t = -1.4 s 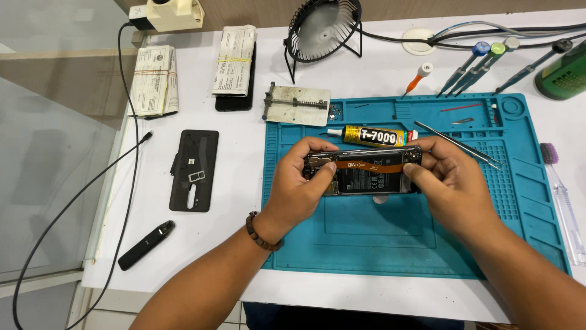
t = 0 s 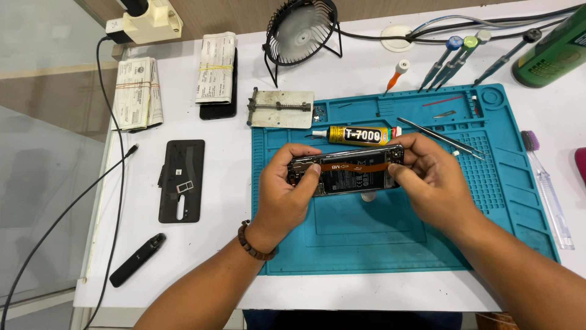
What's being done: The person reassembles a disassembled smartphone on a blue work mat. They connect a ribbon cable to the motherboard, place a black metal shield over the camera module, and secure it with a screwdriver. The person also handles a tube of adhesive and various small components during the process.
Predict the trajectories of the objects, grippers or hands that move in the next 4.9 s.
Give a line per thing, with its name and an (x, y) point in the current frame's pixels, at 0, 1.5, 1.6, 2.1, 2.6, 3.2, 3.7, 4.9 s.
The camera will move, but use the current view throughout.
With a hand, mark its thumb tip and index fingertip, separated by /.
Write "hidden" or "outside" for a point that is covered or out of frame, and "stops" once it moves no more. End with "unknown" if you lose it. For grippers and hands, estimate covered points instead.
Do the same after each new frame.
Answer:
opened smartphone with orange ribbon cable: (346, 171) (352, 186) (349, 187) (342, 183) (330, 185) (332, 185) (332, 188) (343, 200)
small black speaker module with silver square: hidden hidden hidden hidden hidden (427, 139) (427, 140) (382, 168)
small flat black bracket with metal plate: hidden hidden hidden (421, 175) (412, 174) (385, 177) (382, 183) (382, 183)
left hand: (314, 168)/(321, 154) (335, 190)/(333, 164) (351, 209)/(345, 164) (350, 208)/(342, 150) (350, 195)/(326, 160) (342, 172)/(336, 157) (338, 174)/(336, 154) (341, 183)/(341, 162)
right hand: (392, 166)/(380, 146) (389, 167)/(390, 132) (383, 175)/(380, 141) (428, 136)/(437, 103) (412, 185)/(411, 163) (399, 179)/(394, 172) (446, 142)/(442, 132) (389, 166)/(389, 156)

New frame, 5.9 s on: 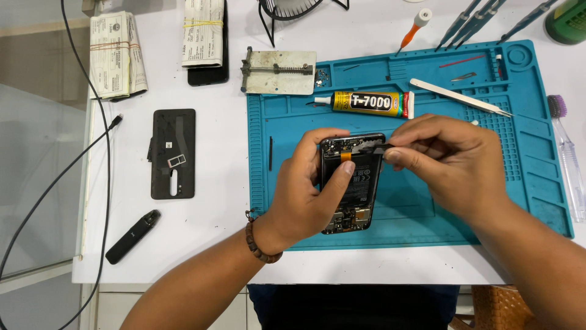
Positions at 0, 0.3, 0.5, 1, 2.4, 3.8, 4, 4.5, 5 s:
opened smartphone with orange ribbon cable: (351, 183) (350, 185) (350, 189) (348, 190) (345, 191) (347, 193) (346, 197) stops
small black speaker module with silver square: (382, 150) (374, 155) (373, 155) (370, 156) (365, 155) (367, 152) (363, 152) (363, 162) (364, 161)
left hand: (350, 166)/(347, 137) (349, 165)/(346, 142) (349, 168)/(347, 144) (348, 165)/(346, 149) (343, 163)/(343, 145) (345, 162)/(349, 142) (345, 162)/(346, 143) (346, 166)/(346, 154) (347, 166)/(350, 152)
right hand: (387, 155)/(395, 147) (380, 156)/(386, 151) (381, 155)/(387, 150) (375, 158)/(386, 151) (370, 162)/(375, 152) (370, 160)/(375, 149) (371, 158)/(371, 151) (372, 161)/(369, 157) (375, 161)/(366, 160)

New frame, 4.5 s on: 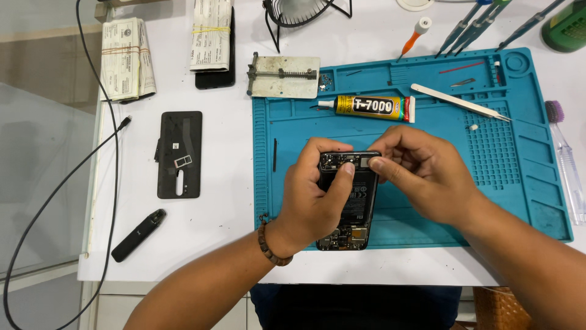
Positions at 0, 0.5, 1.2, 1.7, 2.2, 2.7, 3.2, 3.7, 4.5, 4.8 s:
opened smartphone with orange ribbon cable: (348, 201) (348, 199) (350, 199) (349, 199) (348, 196) (344, 165) (329, 178) (321, 165) (327, 177) (330, 185)
small black speaker module with silver square: (365, 162) (366, 162) (369, 165) (370, 166) (372, 161) (377, 148) (366, 179) (356, 167) (365, 184) (370, 196)
small flat black bracket with metal plate: hidden hidden hidden hidden hidden hidden (388, 158) (385, 154) (403, 150) (410, 127)
left hand: (349, 166)/(348, 155) (350, 166)/(353, 153) (352, 165)/(353, 149) (354, 168)/(348, 168) (353, 163)/(356, 157) (370, 187)/(337, 128) (352, 206)/(345, 146) (340, 192)/(333, 134) (347, 201)/(346, 152) (349, 213)/(355, 161)
right hand: (374, 162)/(371, 158) (377, 161)/(368, 161) (378, 165)/(371, 162) (375, 169)/(368, 167) (379, 164)/(372, 163) (381, 156)/(373, 151) (399, 165)/(397, 158) (400, 160)/(383, 152) (388, 158)/(397, 154) (399, 146)/(403, 124)

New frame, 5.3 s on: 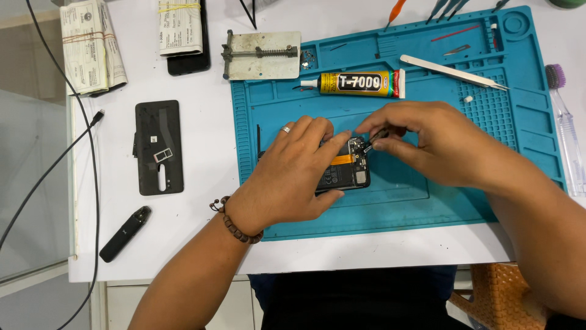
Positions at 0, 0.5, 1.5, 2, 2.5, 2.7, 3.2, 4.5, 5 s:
small flat black bracket with metal plate: (374, 141) (365, 151) (357, 152) (357, 152) (358, 153) (359, 153) (357, 152) (363, 147) hidden
left hand: (343, 197)/(348, 138) (343, 200)/(347, 141) (344, 195)/(339, 159) (344, 194)/(346, 167) (343, 194)/(352, 165) (344, 194)/(356, 164) (342, 194)/(348, 166) (355, 189)/(351, 136) (346, 158)/(342, 157)
right hand: (375, 145)/(358, 132) (368, 149)/(364, 142) (358, 153)/(349, 143) (358, 153)/(346, 142) (362, 150)/(359, 142) (363, 151)/(360, 142) (359, 150)/(356, 141) (360, 149)/(360, 154) (356, 159)/(353, 160)

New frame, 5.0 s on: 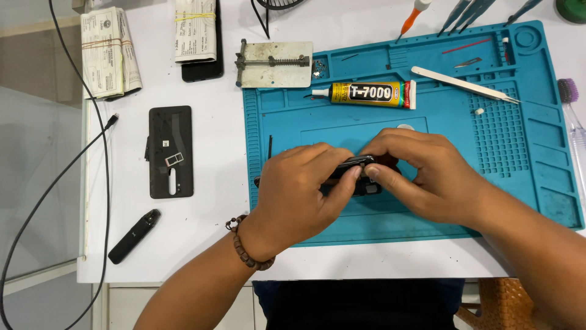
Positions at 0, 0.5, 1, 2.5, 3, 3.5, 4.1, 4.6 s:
opened smartphone with orange ribbon cable: (320, 179) (322, 178) (330, 180) (349, 194) (351, 196) (352, 187) (348, 184) (342, 190)
left hand: (355, 167)/(351, 167) (357, 171)/(353, 174) (361, 175)/(361, 166) (344, 166)/(360, 162) (344, 163)/(363, 151) (347, 141)/(363, 135) (343, 136)/(360, 129) (348, 144)/(365, 138)
right hand: (365, 169)/(362, 170) (365, 168)/(360, 175) (367, 182)/(363, 176) (384, 172)/(366, 168) (386, 163)/(363, 173) (387, 156)/(361, 157) (387, 158)/(358, 149) (382, 154)/(363, 161)

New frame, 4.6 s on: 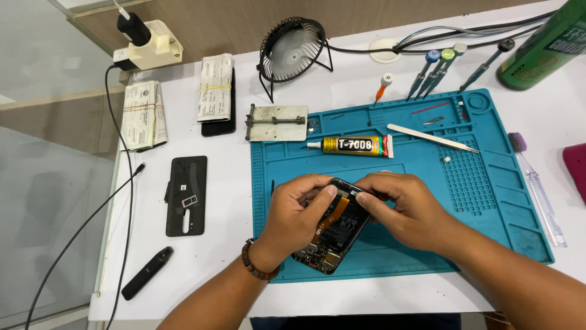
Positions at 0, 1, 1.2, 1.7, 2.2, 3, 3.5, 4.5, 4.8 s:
opened smartphone with orange ribbon cable: (331, 226) (333, 205) (331, 203) (334, 209) stops
small black speaker module with silver square: hidden (366, 199) (367, 204) (374, 216) (373, 224) stops
small flat black bracket with metal plate: hidden (360, 183) (362, 186) (372, 198) (372, 202) stops
left hand: (333, 187)/(346, 182) (358, 223)/(355, 177) (355, 227)/(359, 181) (357, 236)/(365, 189) (352, 236)/(370, 198) (352, 237)/(366, 205) (351, 240)/(363, 207) (304, 178)/(310, 167) (337, 220)/(341, 197)
right hand: (361, 195)/(346, 201) (362, 189)/(360, 196) (365, 193)/(363, 199) (384, 169)/(366, 168) (373, 189)/(367, 189) (370, 192)/(365, 191) (371, 192)/(367, 192) (373, 186)/(365, 183) (376, 194)/(369, 188)

